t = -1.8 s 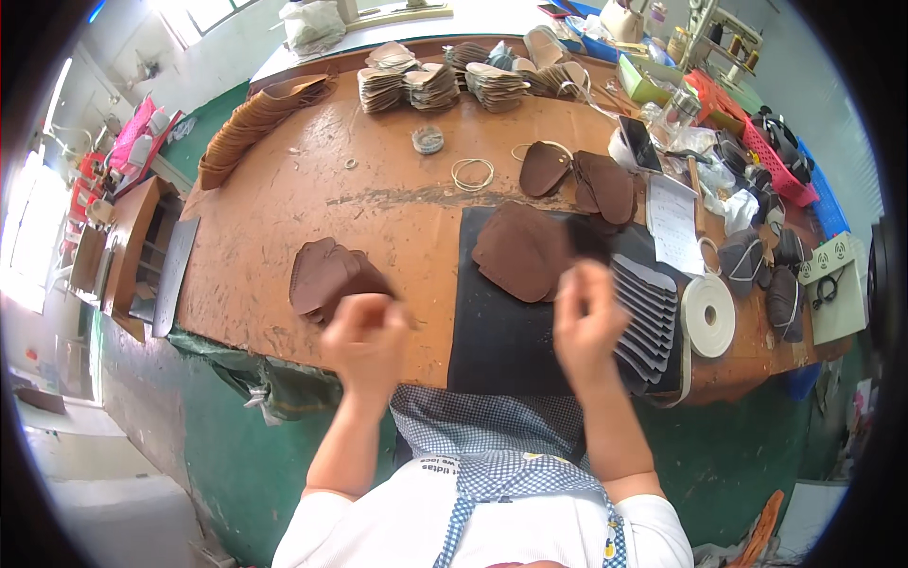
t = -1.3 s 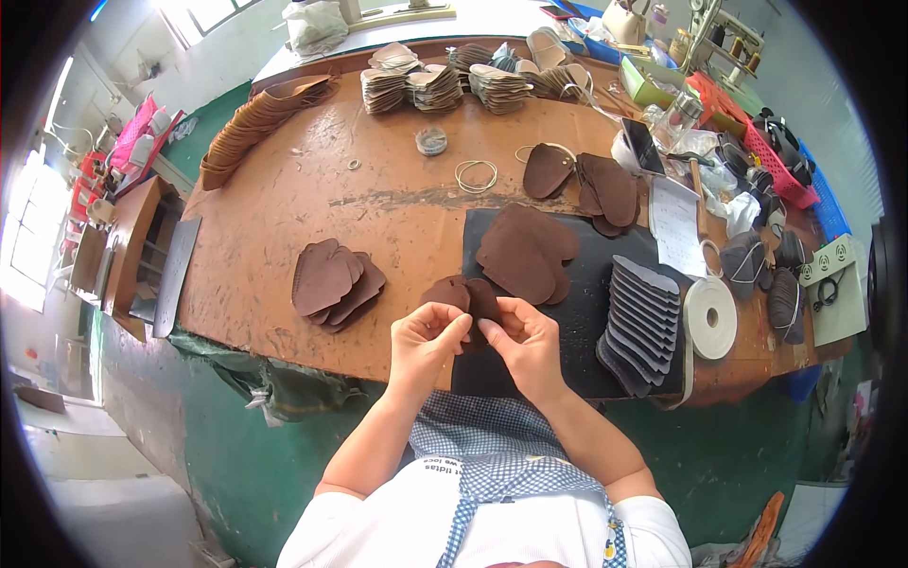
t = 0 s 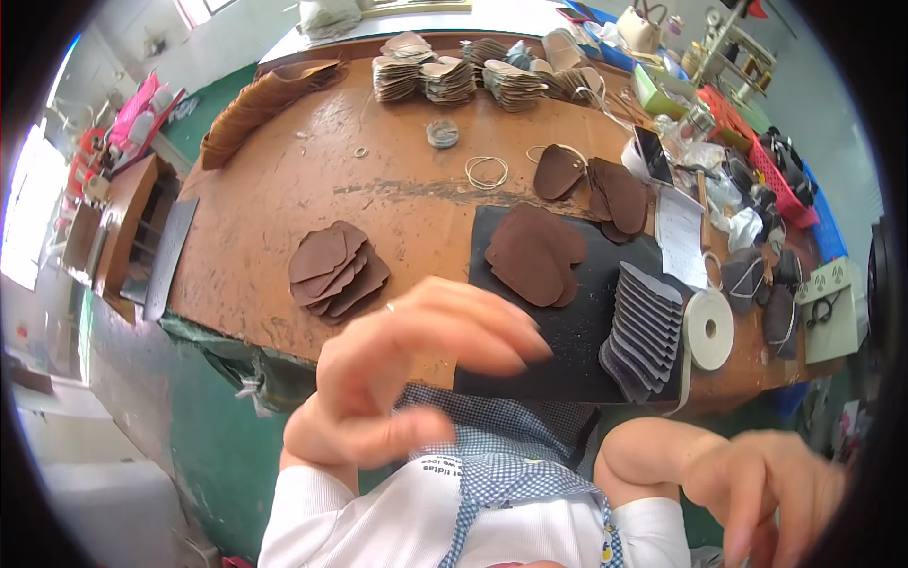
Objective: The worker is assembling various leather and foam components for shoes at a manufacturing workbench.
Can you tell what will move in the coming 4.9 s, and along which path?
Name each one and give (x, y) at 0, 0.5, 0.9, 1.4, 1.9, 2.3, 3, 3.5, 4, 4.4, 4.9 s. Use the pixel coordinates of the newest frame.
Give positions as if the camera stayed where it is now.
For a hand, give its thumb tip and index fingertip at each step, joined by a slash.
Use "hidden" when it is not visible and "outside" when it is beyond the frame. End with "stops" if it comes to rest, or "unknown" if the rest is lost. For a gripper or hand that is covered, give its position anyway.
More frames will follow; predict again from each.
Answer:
brown leather piece: hidden hidden hidden (545, 252) (544, 296) (527, 310) (485, 319) (482, 302) (484, 313) (470, 314) (364, 260)
brown leather piece: hidden hidden hidden hidden hidden (513, 312) (487, 326) (486, 319) (505, 307) (480, 326) (362, 271)
brown leather piece: hidden hidden hidden hidden hidden (528, 287) (528, 287) (528, 287) (528, 287) (528, 287) (516, 304)
left hand: (444, 432)/(498, 361) outside outside outside (507, 317)/(510, 322) (510, 318)/(506, 319) (482, 333)/(478, 332) (460, 321)/(458, 320) (430, 310)/(429, 315) (464, 326)/(459, 311) (364, 257)/(351, 238)

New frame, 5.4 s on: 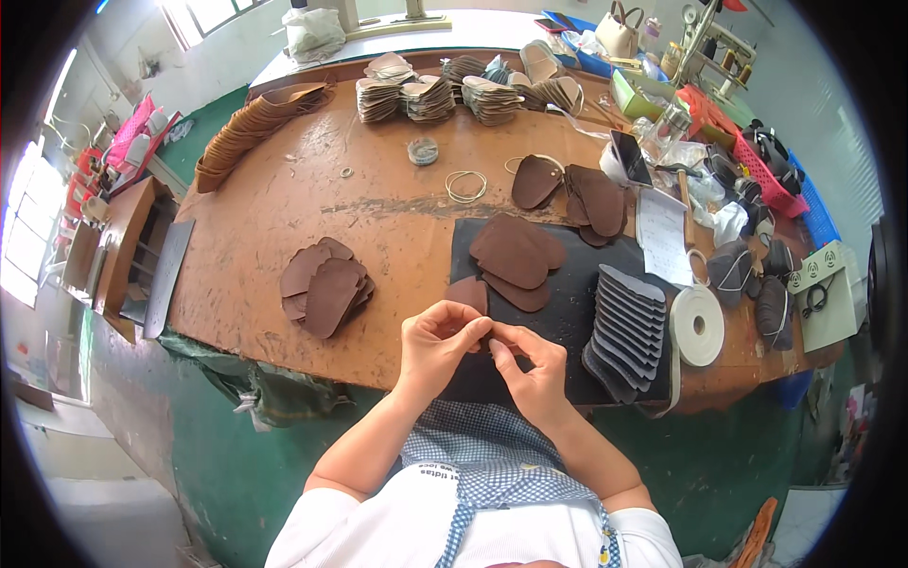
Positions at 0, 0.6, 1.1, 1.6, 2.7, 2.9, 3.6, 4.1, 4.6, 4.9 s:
brown leather piece: (465, 297) (411, 277) (443, 306) (305, 309) (320, 289) (320, 289) (320, 289) (320, 289) hidden hidden
brown leather piece: (481, 304) (541, 268) (476, 325) (503, 291) hidden hidden hidden hidden hidden hidden
brown leather piece: hidden hidden hidden hidden (470, 301) (467, 305) (330, 284) (438, 304) (372, 297) (415, 321)
brown leather piece: hidden hidden hidden hidden (481, 306) (475, 311) (575, 264) (480, 312) (470, 303) (450, 305)
left hand: (481, 318)/(477, 314) (360, 295)/(364, 301) (463, 329)/(460, 328) (327, 326)/(327, 331) (465, 298)/(470, 298) (467, 315)/(463, 313) (350, 297)/(351, 308) (457, 322)/(457, 325) (391, 320)/(392, 323) (419, 324)/(406, 284)
right hand: (495, 342)/(490, 321) (571, 293)/(572, 295) (478, 342)/(483, 314) (519, 301)/(515, 282) (499, 318)/(509, 316) (484, 348)/(489, 324) (570, 285)/(576, 285) (476, 329)/(475, 311) (492, 310)/(494, 293) (457, 313)/(449, 297)

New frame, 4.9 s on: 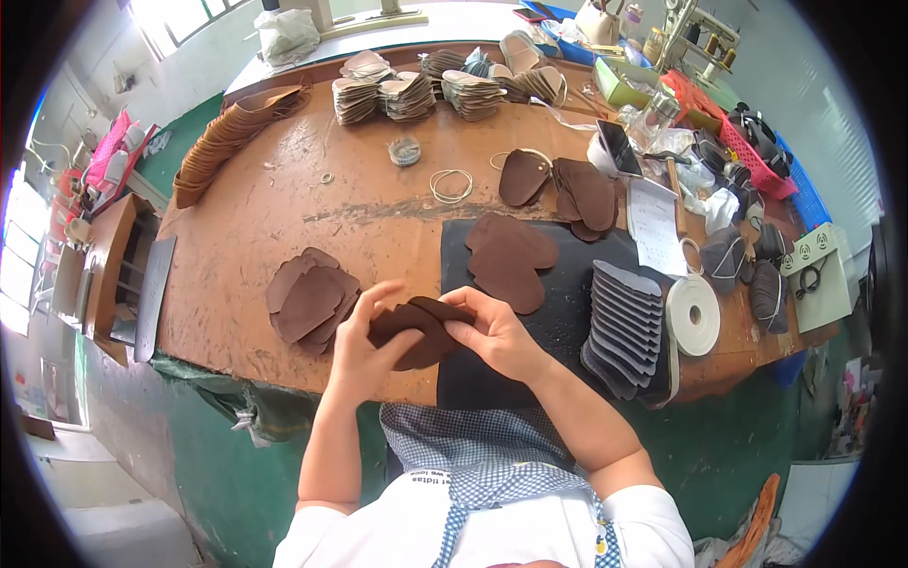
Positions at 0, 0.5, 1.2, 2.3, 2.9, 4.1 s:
brown leather piece: (407, 334) (315, 303) (315, 303) (315, 303) (315, 303) hidden
brown leather piece: hidden (490, 275) (466, 334) (439, 329) (417, 327) (312, 306)
brown leather piece: hidden (494, 279) (474, 337) (476, 320) (453, 306) hidden
left hand: (411, 335)/(395, 295) (436, 319)/(436, 307) (445, 319)/(448, 316) (426, 324)/(422, 330) (426, 332)/(403, 292) (467, 337)/(466, 336)
right hand: (449, 322)/(440, 306) (495, 267)/(498, 251) (475, 352)/(468, 318) (493, 316)/(491, 308) (456, 316)/(442, 302) (478, 356)/(477, 333)

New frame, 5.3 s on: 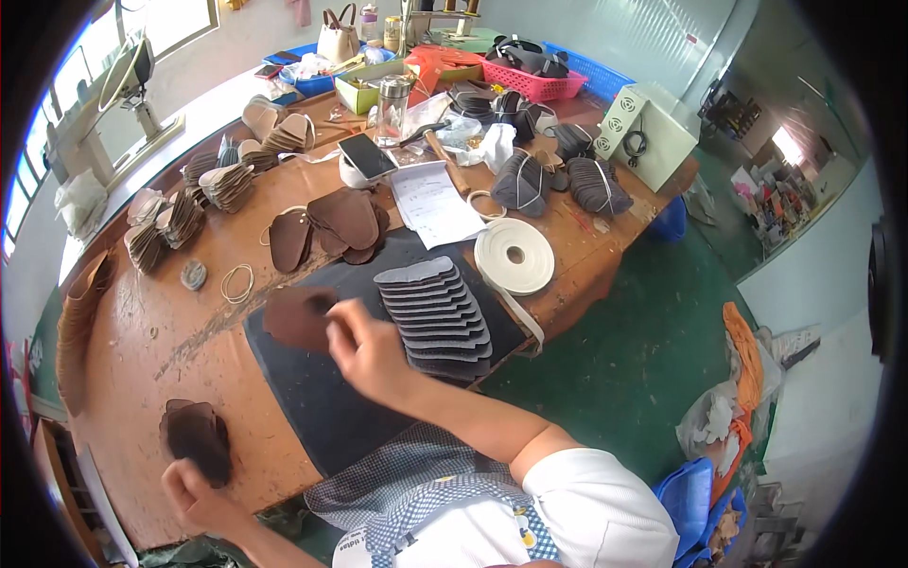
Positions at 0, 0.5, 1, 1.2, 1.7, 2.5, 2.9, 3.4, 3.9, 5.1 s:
brown leather piece: (200, 444) (245, 436) (191, 446) (191, 446) (191, 446) (191, 446) hidden hidden hidden hidden
brown leather piece: (321, 310) (249, 419) hidden hidden hidden hidden hidden hidden hidden hidden
brown leather piece: hidden hidden (283, 310) (281, 386) (282, 420) (287, 419) (196, 432) (261, 422) (269, 423) (193, 452)
brown leather piece: hidden hidden hidden (284, 387) (291, 419) (300, 409) (349, 279) (289, 417) (280, 415) hidden
brown leather piece: hidden hidden hidden (295, 313) (295, 313) (295, 313) (295, 313) (295, 313) (295, 313) (294, 394)
left hand: (180, 461)/(189, 463) (221, 434)/(210, 425) (248, 412)/(235, 395) (251, 400)/(267, 400) (300, 429)/(297, 432) (313, 417)/(313, 417) (195, 464)/(197, 468) (275, 434)/(277, 438) (293, 428)/(274, 419) (291, 401)/(296, 400)
right hand: (333, 325)/(334, 314) (278, 396)/(273, 385) (290, 306)/(293, 287) (297, 374)/(297, 367) (315, 435)/(300, 417) (317, 412)/(312, 405) (371, 287)/(373, 283) (295, 420)/(287, 409) (299, 413)/(282, 407) (322, 400)/(293, 387)

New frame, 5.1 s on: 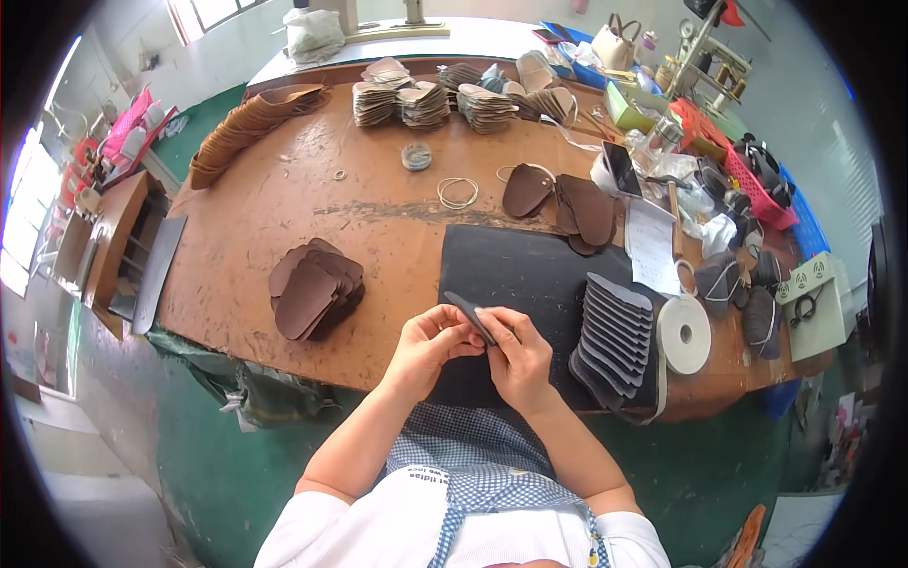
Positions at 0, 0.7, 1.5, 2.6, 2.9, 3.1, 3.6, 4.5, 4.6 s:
fanned stack of grey shoe pieces: (613, 339) (613, 339) (613, 339) (613, 339) (613, 339) (613, 339) (592, 332) (566, 299) (567, 290)
brown leather piece: (467, 317) (463, 378) (413, 307) (316, 286) (325, 286) stops
brown leather piece: (474, 319) (495, 318) (473, 305) (321, 292) hidden hidden hidden hidden hidden
grey-backed brown leather piece: hidden hidden hidden hidden hidden hidden (629, 309) (578, 316) (584, 319)
left hand: (467, 321)/(469, 323) (455, 328)/(449, 325) (378, 308)/(374, 315) (300, 303)/(290, 283) (423, 304)/(426, 285) (557, 288)/(565, 273) (587, 293)/(589, 282) (457, 315)/(487, 278) (481, 307)/(496, 282)
right hand: (488, 339)/(480, 311) (523, 315)/(521, 314) (493, 312)/(488, 309) (587, 316)/(588, 300) (660, 342)/(671, 338) (614, 391)/(648, 368) (552, 402)/(577, 359) (561, 361)/(580, 331) (561, 355)/(584, 324)

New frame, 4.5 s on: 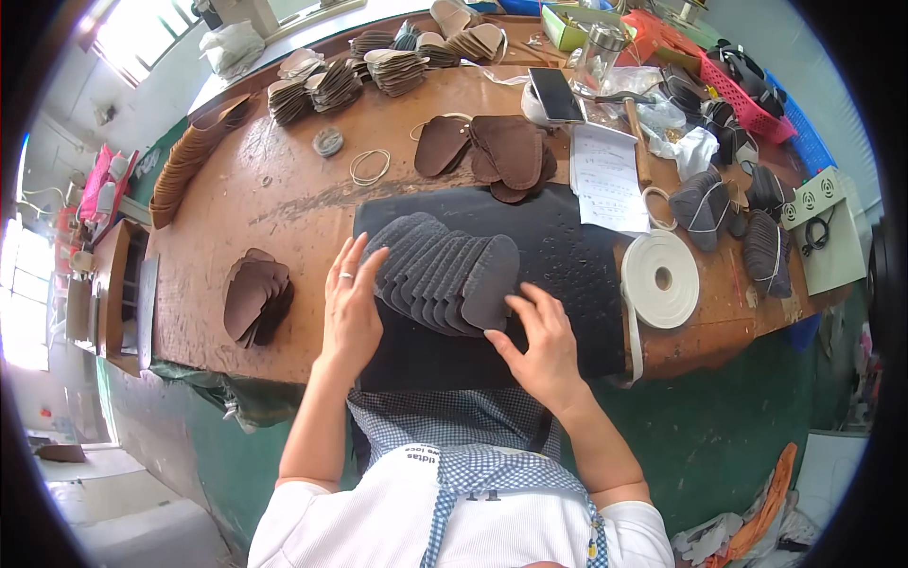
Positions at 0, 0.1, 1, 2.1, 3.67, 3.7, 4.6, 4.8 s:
fanned stack of grey shoe pieces: (437, 274) (410, 270) stops
grey-backed brown leather piece: (491, 281) (497, 285) (568, 256) (572, 260) hidden hidden hidden hidden
grey-backed brown leather piece: hidden hidden (422, 305) (323, 344) (323, 344) (323, 344) hidden hidden
grey-backed brown leather piece: hidden hidden (477, 289) (526, 292) (581, 249) (581, 249) hidden hidden
grey-backed brown leather piece: hidden hidden hidden (484, 285) (313, 334) (313, 334) hidden hidden
grey-backed brown leather piece: hidden hidden hidden hidden (546, 275) (566, 268) (574, 251) (574, 251)
grey-backed brown leather piece: hidden hidden hidden hidden (480, 288) (482, 289) (304, 332) (304, 332)
left hand: (373, 297)/(391, 254) (381, 289)/(386, 261) (396, 320)/(380, 323) (482, 324)/(456, 286) (468, 317)/(449, 281) (466, 317)/(447, 282) (392, 325)/(383, 307) (458, 313)/(432, 285)
right hand: (494, 332)/(513, 294) (491, 325)/(516, 284) (553, 300)/(569, 270) (543, 323)/(541, 304) (563, 302)/(559, 281) (581, 298)/(577, 277) (456, 328)/(473, 275) (485, 314)/(480, 284)

